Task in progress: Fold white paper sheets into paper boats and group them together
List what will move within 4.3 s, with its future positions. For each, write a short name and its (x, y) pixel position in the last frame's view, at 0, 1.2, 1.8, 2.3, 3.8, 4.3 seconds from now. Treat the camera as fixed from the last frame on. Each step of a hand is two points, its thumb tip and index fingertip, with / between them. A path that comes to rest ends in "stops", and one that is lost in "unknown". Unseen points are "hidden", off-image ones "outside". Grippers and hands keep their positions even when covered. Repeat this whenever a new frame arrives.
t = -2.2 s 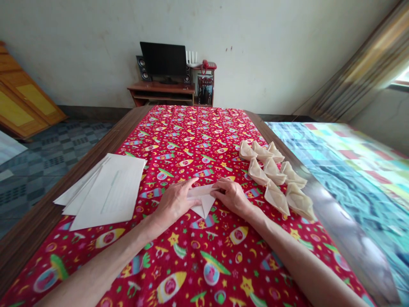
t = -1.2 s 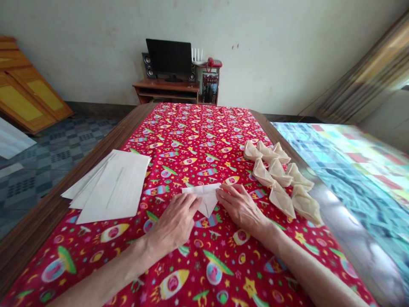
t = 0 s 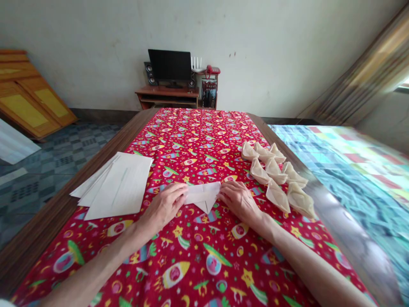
left hand: (186, 198)/(190, 191) (194, 192)/(198, 195) (193, 197)/(190, 203) (191, 193)/(185, 200) (188, 216)/(197, 200) (198, 201)/(205, 188)
right hand: (218, 196)/(219, 196) (221, 197)/(220, 199) (223, 199)/(224, 206) (222, 195)/(228, 202) (224, 216)/(215, 204) (209, 202)/(210, 199)

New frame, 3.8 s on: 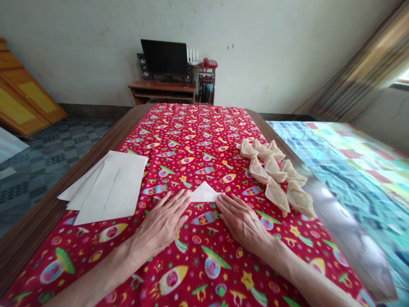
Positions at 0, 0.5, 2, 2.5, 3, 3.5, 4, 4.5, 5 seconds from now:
white folded paper sheet: (204, 194) (204, 192) (204, 188) (198, 185) (202, 194) (202, 196) stops
left hand: (186, 217)/(195, 200) (196, 201)/(203, 188) (198, 195)/(202, 192) unknown
right hand: (223, 216)/(214, 204) (208, 202)/(208, 199) (209, 195)/(208, 197) (209, 189)/(206, 188) (210, 188)/(205, 184) (213, 195)/(210, 194) (211, 196)/(206, 193) (211, 204)/(204, 201) (209, 206)/(207, 208)

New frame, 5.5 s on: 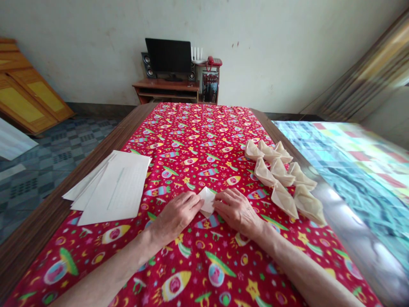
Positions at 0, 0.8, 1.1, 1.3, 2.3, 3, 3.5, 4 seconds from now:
left hand: (198, 210)/(206, 203) (196, 207)/(204, 205) (189, 211)/(204, 202) (187, 211)/(208, 199) (177, 214)/(200, 203) (183, 217)/(208, 208) (203, 214)/(209, 207) (199, 205)/(202, 207)
right hand: (215, 207)/(214, 208) (217, 206)/(210, 197) (218, 215)/(206, 206) (212, 221)/(204, 200) (225, 215)/(216, 198) (228, 214)/(215, 201) (213, 214)/(204, 210) (214, 205)/(213, 208)

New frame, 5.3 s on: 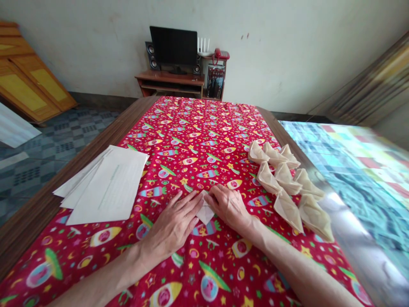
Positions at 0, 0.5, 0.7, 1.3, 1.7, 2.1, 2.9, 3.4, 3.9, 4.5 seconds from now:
left hand: (195, 217)/(208, 201) (195, 218)/(208, 204) (193, 218)/(207, 203) (186, 213)/(194, 203) (199, 199)/(194, 206) (199, 193)/(203, 200) (198, 198)/(208, 188) (200, 211)/(203, 210) (202, 207)/(202, 208) (202, 225)/(205, 213)
right hand: (207, 195)/(213, 200) (210, 212)/(201, 203) (212, 223)/(202, 208) (220, 216)/(213, 214) (209, 215)/(209, 205) (206, 208)/(200, 191) (215, 200)/(213, 192) (221, 213)/(204, 213) (227, 219)/(208, 222) (216, 218)/(207, 207)

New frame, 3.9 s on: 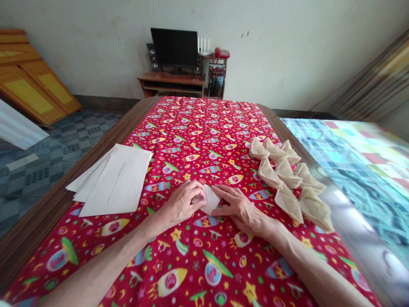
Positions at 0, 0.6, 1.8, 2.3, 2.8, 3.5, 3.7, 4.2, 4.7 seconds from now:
white folded paper sheet: (210, 200) (208, 199) (205, 193) (208, 193) (207, 192) (204, 192) (202, 191) (201, 190) (205, 188)
left hand: (205, 201)/(205, 201) (205, 217)/(208, 206) (196, 195)/(193, 199) (200, 204)/(215, 195) (186, 209)/(209, 197) (197, 201)/(206, 185) (200, 197)/(206, 183) (203, 196)/(207, 185) (201, 192)/(204, 172)
right hand: (229, 212)/(211, 215) (218, 210)/(210, 200) (215, 193)/(218, 197) (215, 193)/(219, 194) (220, 206)/(211, 199) (213, 198)/(210, 196) (209, 198)/(207, 197) (210, 196)/(208, 195) (210, 191)/(210, 192)

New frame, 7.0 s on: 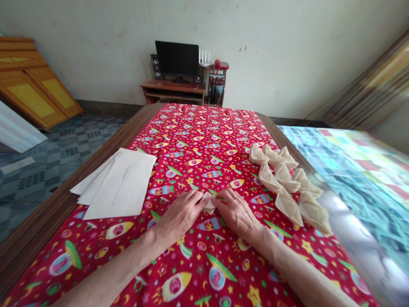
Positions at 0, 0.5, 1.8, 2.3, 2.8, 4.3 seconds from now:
left hand: (200, 209)/(211, 201) (203, 214)/(208, 208) (202, 204)/(198, 208) (202, 205)/(195, 206) (204, 201)/(201, 200) (200, 208)/(202, 210)
right hand: (217, 206)/(210, 201) (218, 210)/(212, 207) (213, 202)/(217, 203) (212, 203)/(217, 203) (214, 200)/(220, 207) (216, 208)/(213, 210)

